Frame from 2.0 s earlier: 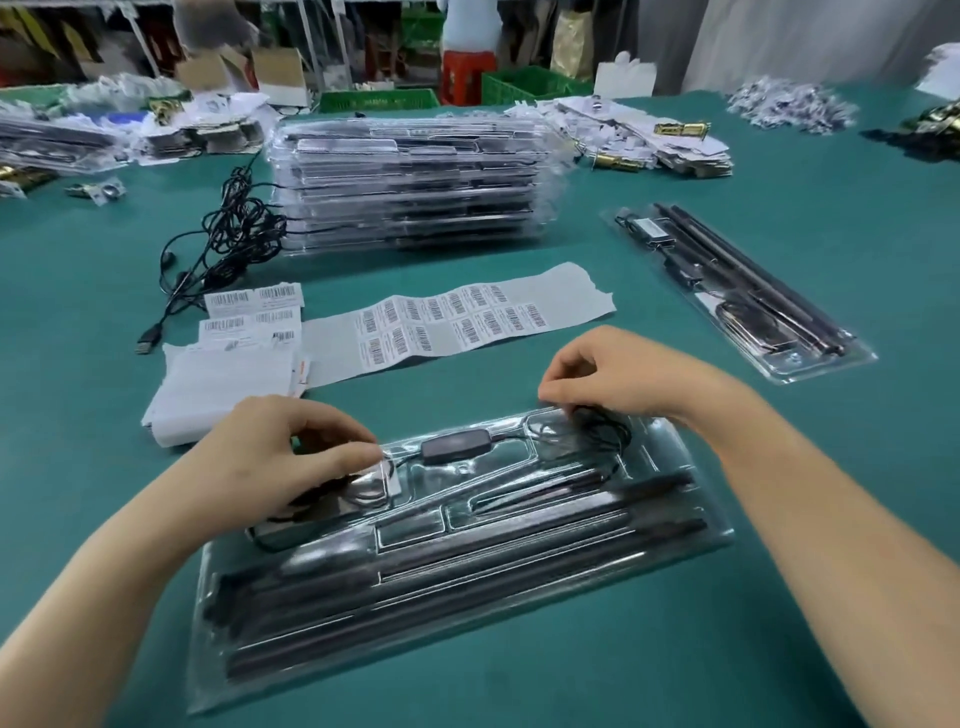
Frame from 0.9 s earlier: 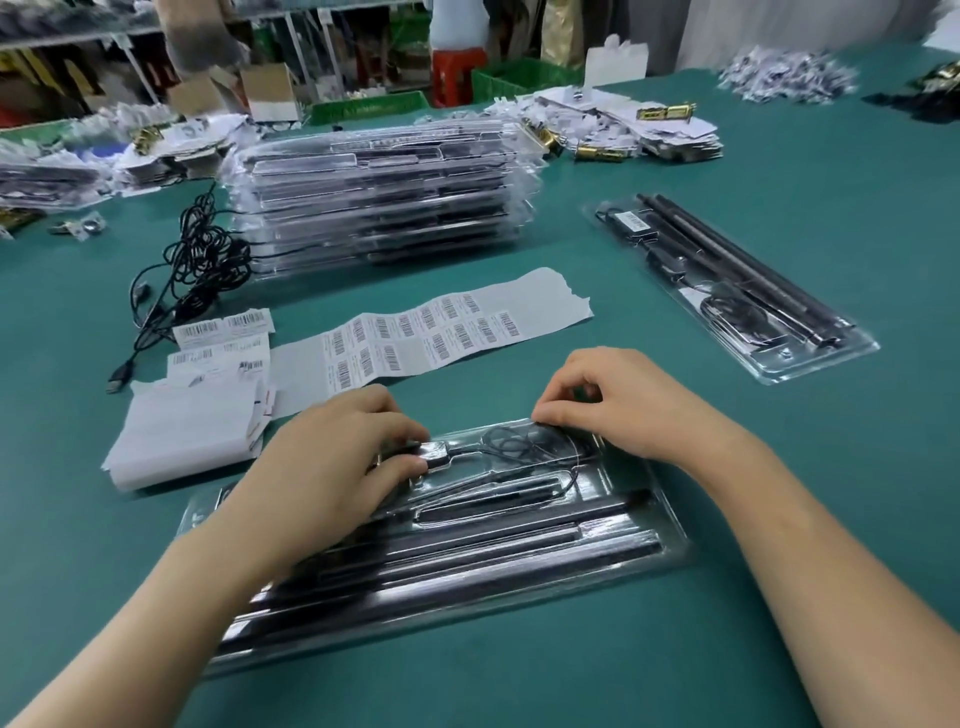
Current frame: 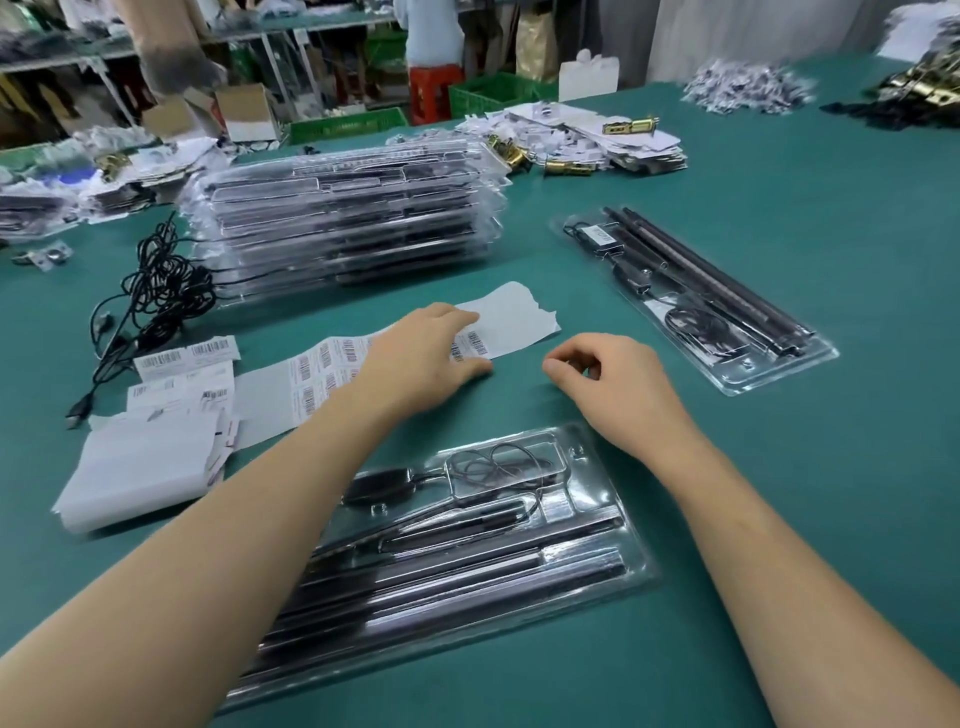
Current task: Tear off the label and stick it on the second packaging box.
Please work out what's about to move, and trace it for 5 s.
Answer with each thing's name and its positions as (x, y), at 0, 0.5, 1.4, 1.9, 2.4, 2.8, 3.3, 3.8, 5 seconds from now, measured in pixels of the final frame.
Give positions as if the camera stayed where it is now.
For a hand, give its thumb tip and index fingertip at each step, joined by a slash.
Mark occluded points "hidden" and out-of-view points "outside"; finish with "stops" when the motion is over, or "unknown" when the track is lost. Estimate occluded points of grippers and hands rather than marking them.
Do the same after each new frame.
white strip of barcode labels: (353, 365) (358, 367) (341, 389) (331, 382) (326, 378) (318, 381) (322, 382) (330, 378) (361, 393)
small white barcode sticker: hidden hidden (474, 365) (464, 375) (463, 378) (461, 382) (465, 385) (467, 381) (471, 416)
left hand: (490, 358)/(473, 310) (501, 354)/(479, 323) (488, 376)/(489, 349) (474, 392)/(469, 374) (471, 389)/(470, 391) (470, 396)/(463, 402) (460, 400)/(453, 407) (479, 391)/(468, 394) (434, 408)/(417, 402)
right hand: (552, 360)/(546, 370) (549, 345)/(539, 354) (491, 350)/(475, 379) (495, 370)/(488, 391) (478, 385)/(478, 404) (474, 389)/(471, 401) (483, 386)/(470, 404) (487, 383)/(477, 405) (497, 372)/(499, 434)

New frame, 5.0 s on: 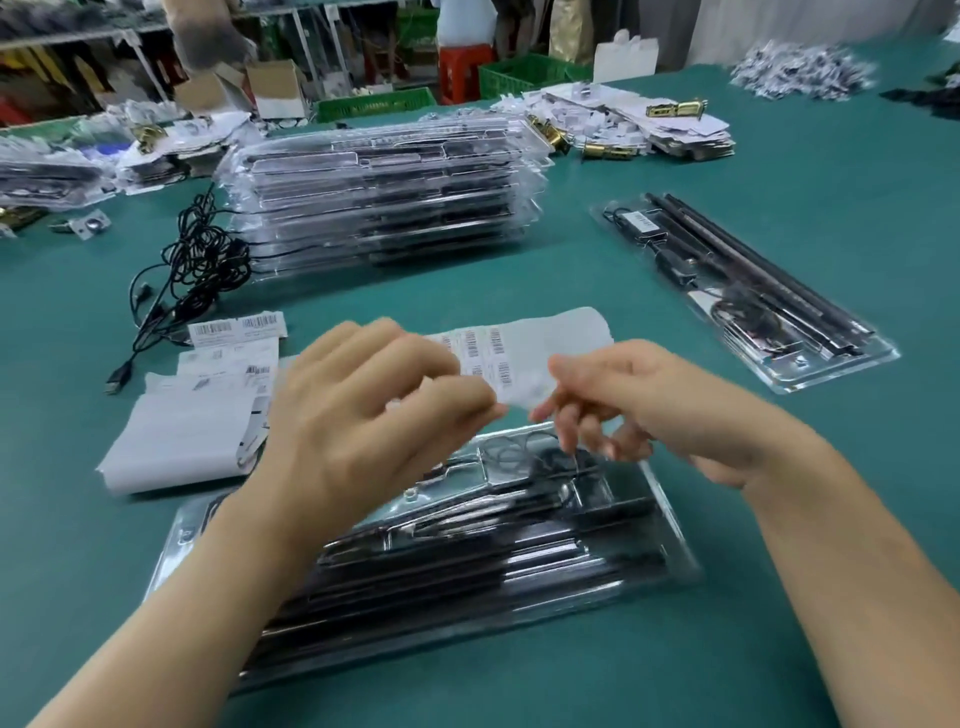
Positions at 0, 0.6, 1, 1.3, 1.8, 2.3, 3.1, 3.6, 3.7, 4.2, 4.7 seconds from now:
clear blister pack with black rods: (420, 548) (420, 548) (420, 548) (420, 548) (420, 548) (420, 548) (420, 548) (420, 548) (407, 548) (364, 567) (301, 306)
small white barcode sticker: (522, 399) (520, 466) (525, 451) (529, 448) (536, 451) (535, 453) (534, 452) (532, 452) (532, 452) (503, 433) (184, 90)
left hand: (482, 390)/(467, 382) (455, 439)/(482, 459) (489, 456)/(484, 461) (499, 458)/(492, 463) (494, 456)/(495, 461) (505, 456)/(499, 466) (504, 479)/(512, 459) (489, 502)/(480, 410) (470, 538)/(463, 423) (446, 519)/(440, 433) (205, 241)/(206, 233)
right hand: (546, 356)/(544, 420) (525, 444)/(541, 457) (539, 429)/(553, 444) (541, 433)/(556, 443) (545, 434)/(560, 439) (547, 435)/(564, 437) (534, 444)/(585, 417) (562, 405)/(591, 405) (569, 380)/(595, 390) (607, 329)/(616, 339) (471, 436)/(439, 432)

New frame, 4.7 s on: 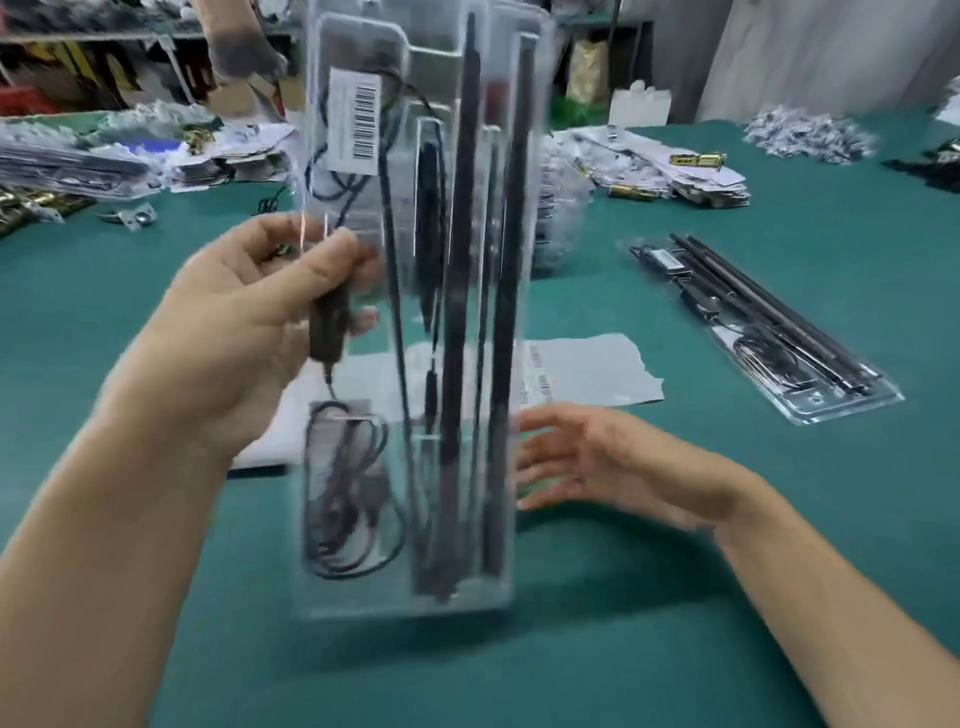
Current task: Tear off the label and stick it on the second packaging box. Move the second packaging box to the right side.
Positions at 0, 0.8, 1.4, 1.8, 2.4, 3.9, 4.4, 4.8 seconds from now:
clear blister pack with black rods: (420, 308) (549, 375) (476, 353) (733, 264) (759, 302) (749, 304) (770, 310) (770, 310)
white strip of barcode labels: (543, 374) (543, 374) (543, 374) (543, 374) (543, 374) (543, 374) (523, 363) (515, 355)
small white barcode sticker: (354, 122) (447, 258) (341, 271) (619, 185) (670, 243) stops
left hand: (345, 245)/(334, 238) (568, 453)/(568, 442) (529, 454)/(524, 440) (553, 487)/(556, 496) (558, 495)/(561, 504) (564, 504)/(568, 509) (526, 381)/(525, 370) (438, 211)/(424, 173)
right hand: (535, 438)/(495, 434) (647, 423)/(608, 406) (592, 462)/(583, 436) (804, 378)/(816, 376) (822, 337)/(825, 348) (842, 377)/(850, 385) (553, 350)/(561, 362) (519, 371)/(519, 356)

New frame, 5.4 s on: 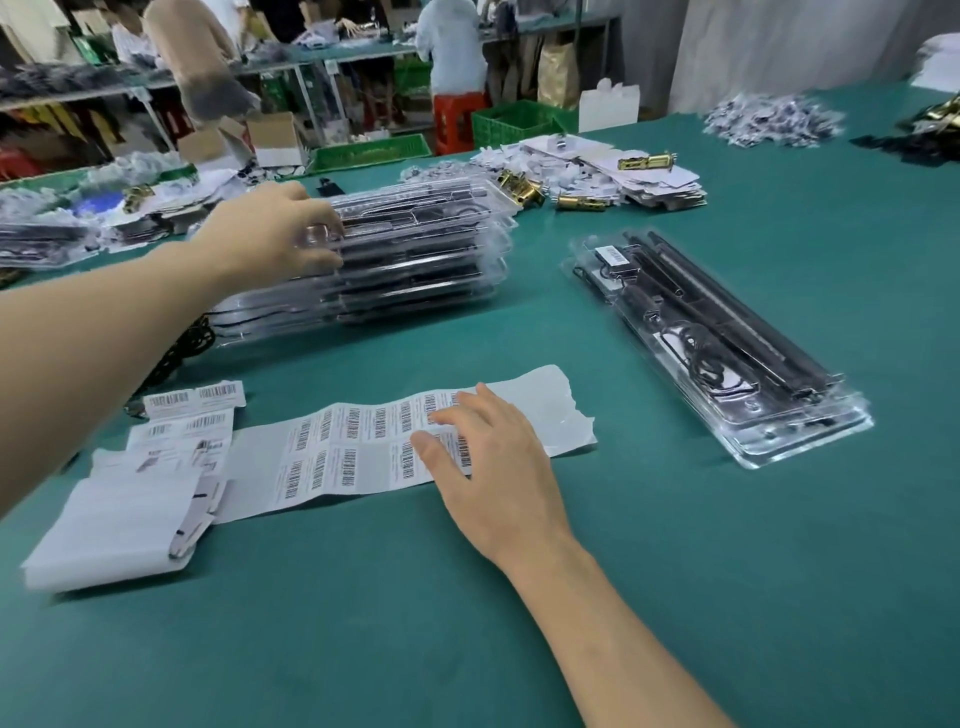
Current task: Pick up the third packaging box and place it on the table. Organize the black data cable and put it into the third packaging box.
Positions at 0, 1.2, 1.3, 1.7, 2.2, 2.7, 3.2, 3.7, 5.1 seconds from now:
clear blister pack with black rods: (360, 215) (404, 394) (431, 434) (473, 430) (578, 366) (518, 505) (530, 508) (493, 513) (430, 554)
black USB cable: hidden hidden (39, 460) (61, 415) (69, 416) (145, 696) outside outside outside
left hand: (345, 261)/(338, 235) (304, 436)/(345, 390) (332, 490)/(383, 446) (229, 511)/(84, 403) (63, 428)/(71, 424) (206, 629)/(219, 548) (260, 631)/(257, 615) (262, 654)/(181, 641) (232, 671)/(238, 664)
right hand: (424, 431)/(437, 413) (377, 413)/(383, 390) (413, 419)/(390, 445) (526, 449)/(515, 462) (628, 411)/(619, 394) (545, 509)/(548, 514) (540, 503)/(536, 505) (513, 515)/(501, 516) (323, 605)/(332, 588)

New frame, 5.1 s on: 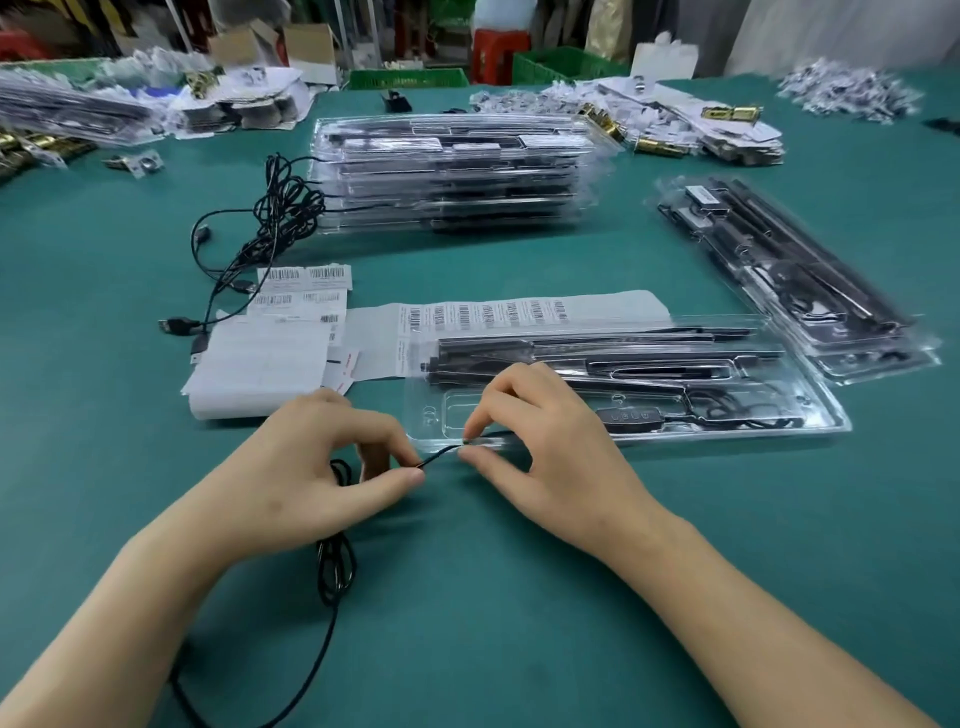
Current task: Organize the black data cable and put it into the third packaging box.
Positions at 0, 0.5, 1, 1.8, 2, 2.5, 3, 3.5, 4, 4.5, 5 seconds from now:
black USB cable: (338, 533) (365, 523) (446, 443) (457, 432) (455, 427) (470, 409) (459, 459) (462, 461) (458, 425) (471, 408) (464, 433)
left hand: (418, 474)/(415, 474) (410, 513)/(441, 446) (447, 446)/(443, 379) (459, 431)/(452, 404) (462, 427)/(448, 408) (503, 570)/(493, 539) (464, 451)/(436, 451) (462, 460)/(440, 461) (403, 406)/(402, 397) (439, 422)/(433, 424) (441, 433)/(437, 431)
right hand: (468, 447)/(477, 433) (463, 447)/(471, 445) (479, 426)/(490, 440) (462, 440)/(469, 459) (465, 434)/(457, 463) (481, 416)/(472, 435) (461, 452)/(474, 456) (472, 453)/(487, 488) (478, 442)/(481, 473) (478, 424)/(487, 447) (463, 450)/(490, 457)

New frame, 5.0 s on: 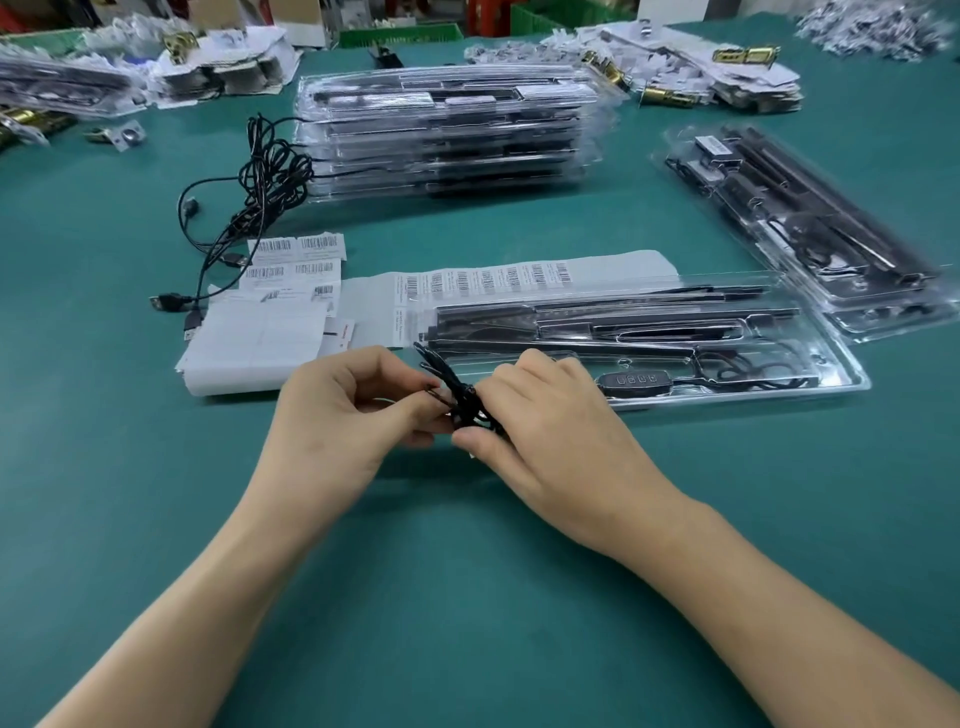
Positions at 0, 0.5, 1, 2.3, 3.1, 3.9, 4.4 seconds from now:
black USB cable: (462, 401) (447, 404) (452, 395) (468, 383) (442, 442) (465, 428) (450, 449)
left hand: (440, 402)/(435, 401) (414, 403)/(415, 395) (398, 366)/(402, 368) (431, 440)/(435, 424) (457, 410)/(451, 403) (447, 444)/(465, 402) (470, 477)/(472, 463)
right hand: (463, 419)/(492, 426) (483, 401)/(494, 412) (482, 400)/(492, 406) (486, 400)/(509, 423) (466, 427)/(490, 431) (472, 431)/(490, 428) (476, 432)/(468, 433)

